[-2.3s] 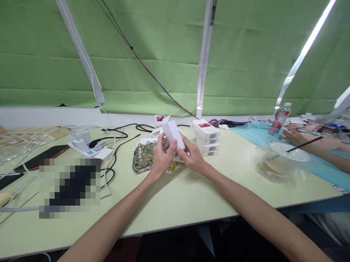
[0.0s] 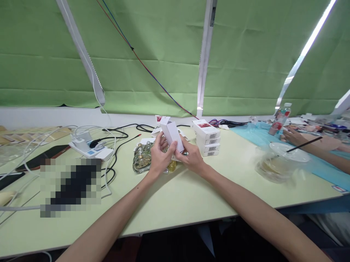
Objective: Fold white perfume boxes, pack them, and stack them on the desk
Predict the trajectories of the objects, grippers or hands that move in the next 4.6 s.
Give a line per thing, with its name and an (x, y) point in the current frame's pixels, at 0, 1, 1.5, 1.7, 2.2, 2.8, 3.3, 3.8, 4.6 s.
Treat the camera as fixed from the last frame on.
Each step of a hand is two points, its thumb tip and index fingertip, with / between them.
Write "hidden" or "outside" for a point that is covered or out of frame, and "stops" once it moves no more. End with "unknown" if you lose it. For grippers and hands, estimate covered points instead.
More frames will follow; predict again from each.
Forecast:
left hand: (177, 141)/(167, 131) (172, 137)/(170, 133) (175, 138)/(173, 132) (176, 138)/(174, 132) (176, 140)/(174, 133) (175, 140)/(174, 134) (175, 140)/(174, 134) (176, 140)/(173, 134) (179, 144)/(167, 130)
right hand: (175, 150)/(174, 132) (173, 151)/(175, 132) (173, 150)/(178, 129) (174, 150)/(180, 128) (174, 152)/(177, 131) (175, 152)/(175, 132) (173, 152)/(175, 131) (174, 152)/(176, 131) (177, 149)/(180, 129)

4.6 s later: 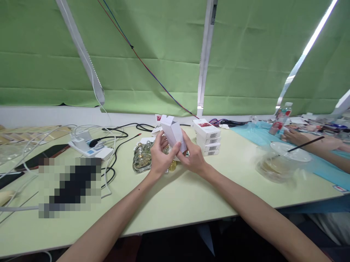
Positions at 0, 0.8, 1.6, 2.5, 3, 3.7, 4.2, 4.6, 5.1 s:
left hand: (179, 144)/(167, 130) (179, 142)/(168, 127) (186, 152)/(171, 125) (186, 151)/(172, 127) (185, 151)/(175, 129) stops
right hand: (177, 149)/(180, 128) (179, 145)/(180, 133) (182, 141)/(184, 139) (182, 140)/(185, 144) stops

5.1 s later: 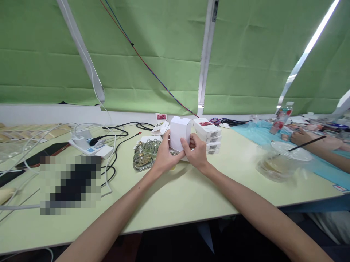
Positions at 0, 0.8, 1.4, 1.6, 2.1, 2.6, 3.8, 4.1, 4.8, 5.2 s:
plain white folding box: (180, 133) (180, 133) (180, 133) (180, 133) (180, 133) (180, 133) (180, 133) (180, 132) (180, 132) (183, 127)

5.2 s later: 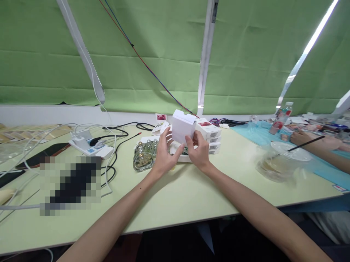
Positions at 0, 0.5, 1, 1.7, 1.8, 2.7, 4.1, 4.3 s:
plain white folding box: (183, 127) (192, 123) (190, 125) (189, 126) (190, 125) (197, 121) (190, 125) (190, 125)
left hand: (183, 145)/(172, 128) (180, 148)/(180, 143) (185, 163)/(182, 142) (184, 161)/(183, 141) (187, 160)/(184, 140) (190, 153)/(179, 140) (189, 153)/(185, 140) (187, 151)/(184, 139)
right hand: (186, 136)/(189, 138) (193, 132)/(195, 133) (192, 133)/(194, 135) (191, 133)/(194, 136) (192, 133)/(194, 136) (199, 130)/(199, 130) (193, 135)/(194, 135) (193, 135)/(194, 135)

